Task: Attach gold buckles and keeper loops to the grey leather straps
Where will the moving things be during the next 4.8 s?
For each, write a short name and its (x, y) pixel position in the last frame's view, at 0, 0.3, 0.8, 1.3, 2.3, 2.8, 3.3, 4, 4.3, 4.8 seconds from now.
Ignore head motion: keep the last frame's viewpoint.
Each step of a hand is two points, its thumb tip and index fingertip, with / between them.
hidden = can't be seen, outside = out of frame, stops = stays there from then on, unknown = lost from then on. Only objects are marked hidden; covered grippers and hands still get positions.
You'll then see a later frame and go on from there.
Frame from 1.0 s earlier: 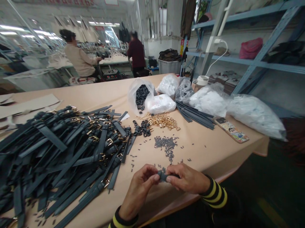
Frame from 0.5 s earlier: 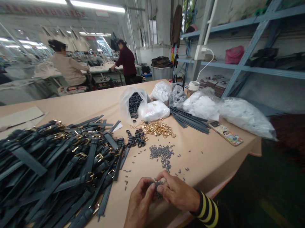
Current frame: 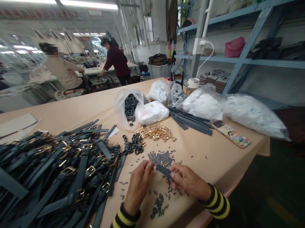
grey leather strap: (167, 173) (178, 170) (184, 172) (170, 196) (167, 203) outside (166, 224) (163, 222) (163, 223) (158, 223)
gold buckle: hidden hidden (153, 160) (155, 206) (155, 221) (151, 226) (164, 226) (164, 225) (165, 225) outside
left hand: (153, 163)/(154, 169) (145, 144)/(147, 146) (155, 160)/(153, 163) (157, 200)/(155, 207) (156, 222)/(157, 211) (151, 219)/(153, 213) (164, 221)/(164, 215) (161, 222)/outside (165, 223)/(163, 226) (161, 221)/(160, 225)
right hand: (170, 175)/(170, 178) (173, 163)/(174, 167) (174, 171)/(174, 170) (158, 208)/(160, 210) (167, 206)/(165, 208) outside outside/(165, 225) (168, 225)/outside (168, 226)/(167, 225) outside

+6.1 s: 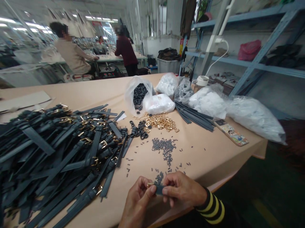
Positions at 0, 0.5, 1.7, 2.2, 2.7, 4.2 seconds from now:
grey leather strap: (160, 189) (158, 166) (156, 162) (164, 171) (166, 165) (161, 186)
gold buckle: (150, 186) (149, 167) (145, 166) (147, 179) hidden (150, 189)
grey keeper loop: hidden hidden (161, 161) (160, 175) (157, 181) (162, 186)
left hand: (156, 185)/(152, 189) (157, 164)/(156, 174) (152, 162)/(152, 170) (155, 175)/(155, 182) (154, 179)/(158, 187) (158, 187)/(156, 192)
right hand: (162, 192)/(164, 195) (160, 167)/(160, 168) (161, 159)/(159, 158) (160, 173)/(159, 173) (157, 182)/(159, 179) (170, 189)/(171, 199)

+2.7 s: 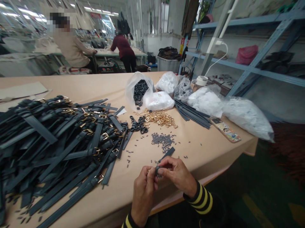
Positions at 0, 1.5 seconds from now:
grey leather strap: (165, 157) (161, 175)
grey keeper loop: (157, 170) (162, 175)
left hand: (154, 169)/(157, 177) (158, 176)/(156, 181)
right hand: (157, 172)/(158, 169) (169, 178)/(170, 186)

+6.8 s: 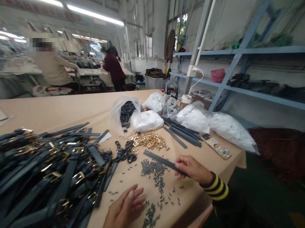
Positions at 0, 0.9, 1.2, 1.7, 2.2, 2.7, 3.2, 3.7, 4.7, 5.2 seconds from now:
grey leather strap: (165, 162) (158, 194) outside outside outside outside (157, 218) (167, 208) (157, 210) (153, 207)
left hand: (135, 188)/(139, 185) (134, 215)/(132, 221) outside (141, 213)/outside (139, 214)/outside (144, 223)/(146, 220) (135, 196)/(142, 192) (132, 161)/(132, 165) (150, 214)/(152, 205) (148, 207)/(146, 202)
right hand: (174, 162)/(175, 167) (178, 181)/(181, 182) (158, 216)/(160, 216) outside outside outside (151, 214)/(154, 216) (156, 194)/(157, 206) (157, 208)/(163, 225) (155, 205)/(155, 217)

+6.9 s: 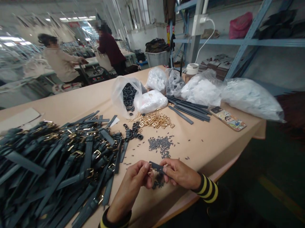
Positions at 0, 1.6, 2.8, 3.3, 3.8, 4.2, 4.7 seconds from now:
grey leather strap: (160, 169) (158, 187) hidden hidden (163, 196) (157, 186) (151, 170)
gold buckle: (150, 171) (160, 189) hidden hidden hidden (147, 185) (139, 171)
left hand: (151, 164)/(151, 173) (158, 190)/(161, 192) unknown
right hand: (162, 169)/(159, 170) (160, 187)/(164, 188) unknown

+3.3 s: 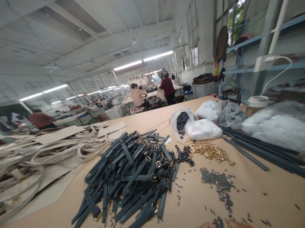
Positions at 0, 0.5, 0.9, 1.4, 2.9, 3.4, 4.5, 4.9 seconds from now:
grey leather strap: hidden outside (219, 226) (209, 201) (206, 185) (208, 184) (214, 198) (218, 201)
gold buckle: hidden hidden (205, 216) (196, 196) (192, 190) (191, 191) (197, 207) (200, 212)
grey keeper loop: hidden hidden hidden hidden hidden (210, 159) (213, 206) (213, 209)

